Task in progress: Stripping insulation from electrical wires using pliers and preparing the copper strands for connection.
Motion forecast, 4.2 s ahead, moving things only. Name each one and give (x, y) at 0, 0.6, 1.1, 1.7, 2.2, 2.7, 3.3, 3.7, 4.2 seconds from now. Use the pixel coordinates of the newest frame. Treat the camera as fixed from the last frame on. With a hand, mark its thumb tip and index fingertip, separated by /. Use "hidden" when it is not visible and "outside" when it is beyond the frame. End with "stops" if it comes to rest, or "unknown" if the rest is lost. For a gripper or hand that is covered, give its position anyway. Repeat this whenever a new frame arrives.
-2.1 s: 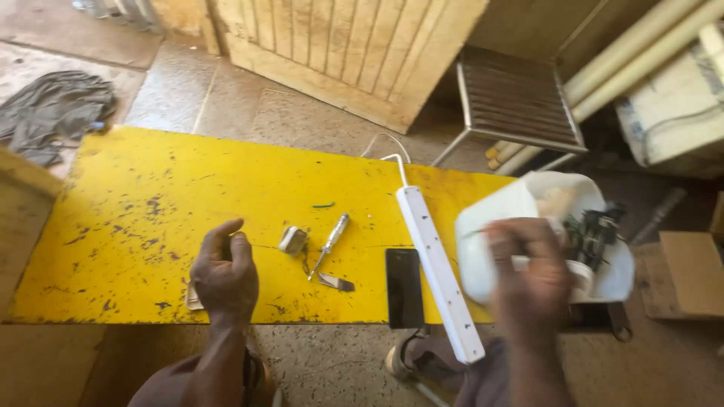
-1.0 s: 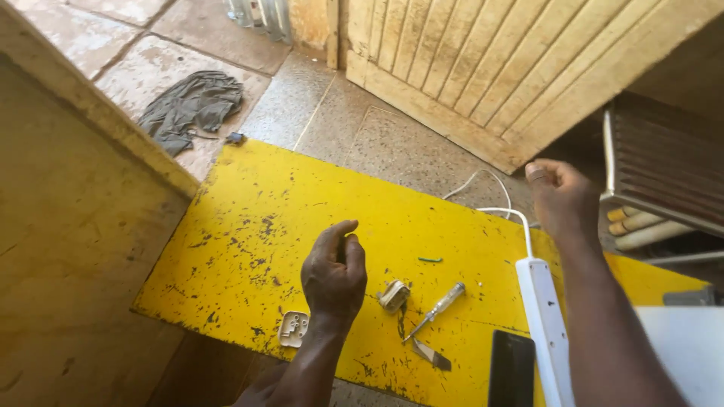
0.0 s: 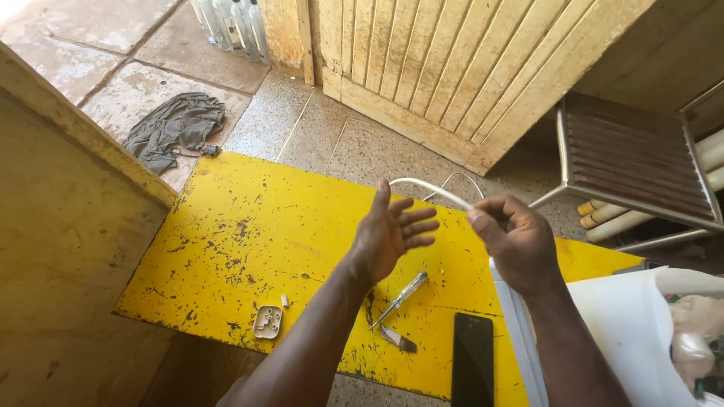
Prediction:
white power strip cable: (436, 189) (386, 168) (408, 181) (426, 141) (486, 135) (503, 194) (503, 297) (698, 137) outside
left hand: (378, 182)/(415, 202) (226, 131)/(268, 119) (314, 124)/(331, 127) (390, 181)/(358, 117) (379, 183)/(340, 138) (321, 136)/(337, 146) (399, 299)/(420, 182) (482, 198)/(467, 214) outside
right hand: (478, 216)/(471, 215) (494, 202)/(501, 206) (505, 199)/(513, 196) (456, 144)/(448, 150) unknown

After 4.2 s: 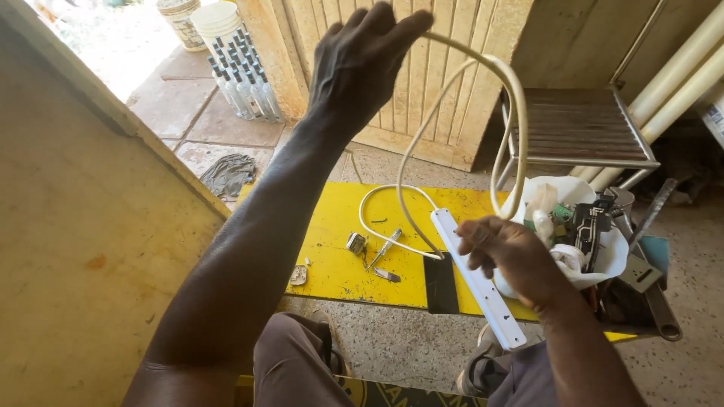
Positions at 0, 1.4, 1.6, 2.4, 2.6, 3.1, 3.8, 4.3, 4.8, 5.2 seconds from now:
white power strip cable: (503, 70) (491, 346) (493, 343) (457, 356) (451, 356) (484, 372) outside outside outside outside
left hand: (411, 31)/(425, 21) (425, 211)/(442, 218) (452, 220)/(464, 206) (394, 340)/(408, 320) (387, 322)/(391, 298) (377, 326)/(381, 321) (415, 372)/(417, 368) (437, 404)/(434, 403) outside outside

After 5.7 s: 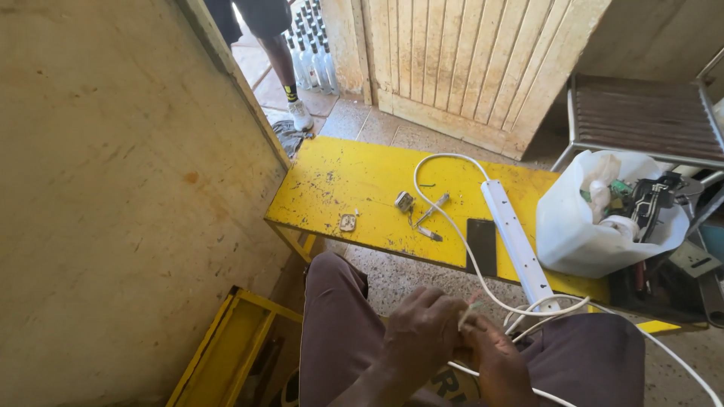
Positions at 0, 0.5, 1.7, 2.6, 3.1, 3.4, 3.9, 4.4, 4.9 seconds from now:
white power strip cable: (532, 313) (539, 314) (538, 318) (561, 389) (566, 393) (568, 394) (569, 390) (528, 364) (554, 379)
left hand: (461, 311)/(463, 315) (458, 310)/(461, 308) (465, 317)/(460, 325) (463, 323)/(480, 295) (459, 319)/(450, 324) (464, 319)/(455, 335) (462, 317)/(450, 327) (455, 348)/(441, 363) (459, 355)/(444, 362)
right hand: (465, 324)/(448, 315) (459, 324)/(451, 324) (472, 318)/(469, 302) (468, 316)/(456, 302) (468, 325)/(464, 304) (472, 321)/(464, 309) (463, 304)/(466, 327) (520, 294)/(513, 314) (452, 333)/(455, 367)

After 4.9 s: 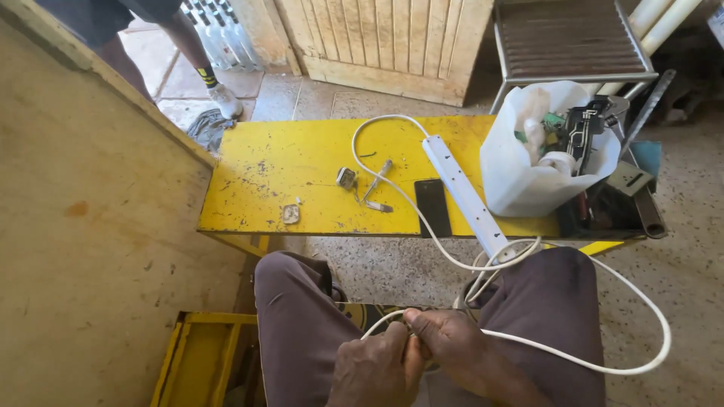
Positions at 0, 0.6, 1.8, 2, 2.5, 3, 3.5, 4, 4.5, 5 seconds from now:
white power strip cable: (515, 339) (501, 315) (530, 339) (527, 342) (523, 336) (530, 324) (531, 332) (526, 315) (520, 313) (505, 309)
left hand: (419, 338)/(405, 349) (401, 332)/(401, 360) (392, 308)/(388, 340) (387, 304)/(386, 336) (413, 320)/(425, 307) (411, 297)/(417, 306) (403, 287)/(411, 295) (419, 296)/(426, 302) (422, 294)/(421, 314) (387, 272)/(395, 289)
right hand: (410, 314)/(419, 349) (414, 313)/(424, 348) (451, 310)/(445, 363) (462, 305)/(455, 360) (438, 292)/(437, 340) (427, 289)/(424, 335) (448, 290)/(439, 332) (450, 288)/(441, 325) (424, 309)/(419, 343) (397, 330)/(410, 350)

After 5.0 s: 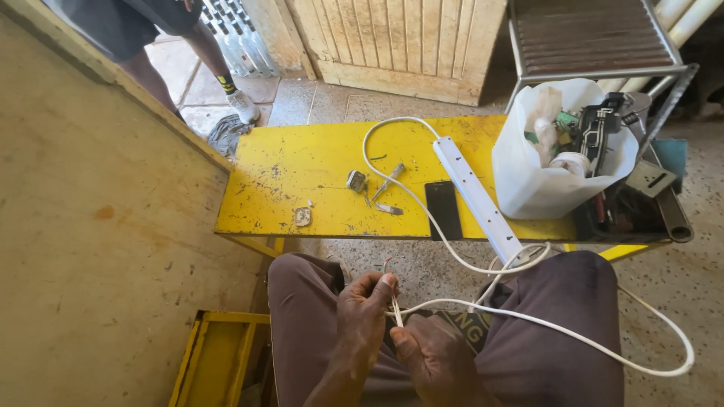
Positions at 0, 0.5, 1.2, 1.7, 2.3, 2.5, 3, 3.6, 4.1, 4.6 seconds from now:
white power strip cable: (509, 313) (528, 322) (540, 318) (533, 319) (533, 327) (527, 326) (524, 326) (533, 325) (556, 318) (558, 320)
red-handled pliers: (600, 209) (600, 209) (600, 209) (600, 209) (600, 209) (600, 209) (600, 209) (600, 209) (600, 209) (619, 185)
left hand: (391, 275)/(399, 291) (404, 297)/(412, 301) (438, 306)/(428, 309) (433, 306)/(425, 303) (413, 300)/(419, 292) (408, 302)/(422, 293) (417, 319)/(419, 323) (426, 316)/(430, 330) (427, 319)/(432, 331) (424, 317)/(430, 323)
right hand: (399, 332)/(413, 353) (447, 296)/(423, 314) (434, 287)/(431, 291) (434, 295)/(424, 293) (438, 285)/(433, 284) (435, 289)/(431, 284) (430, 292)/(423, 293) (436, 293)/(435, 296) (617, 223)/(617, 224) (597, 196)/(610, 196)

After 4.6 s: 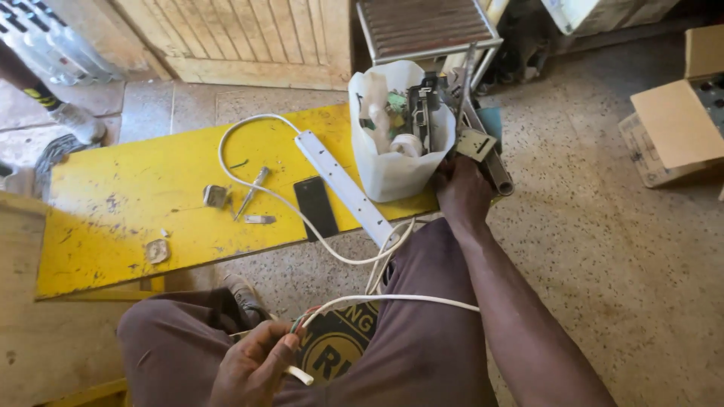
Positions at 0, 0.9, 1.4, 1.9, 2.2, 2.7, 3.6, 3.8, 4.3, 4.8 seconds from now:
white power strip cable: (419, 297) (406, 295) (381, 302) (352, 306) (354, 321) (339, 327) (347, 325) (350, 324) (338, 326) (327, 309)
red-handled pliers: (452, 159) (473, 109) (491, 102) (404, 225) (336, 321) (291, 371) (306, 334) (289, 355) (276, 375) (429, 310)
left hand: (292, 335)/(303, 338) (293, 322)/(307, 328) (281, 321)/(283, 330) (254, 324)/(267, 326) (239, 322)/(254, 324) (237, 336)/(250, 315) (207, 344)/(208, 316) (210, 343)/(213, 314) (222, 348)/(231, 315) (236, 356)/(245, 323)
right hand: (439, 169)/(450, 167) (470, 121)/(463, 135) (496, 120)/(479, 123) (467, 203)/(439, 187) (379, 348)/(378, 376) (340, 381)/outside (326, 374)/(308, 361) (319, 381)/outside (318, 393)/outside (455, 330)/(443, 318)

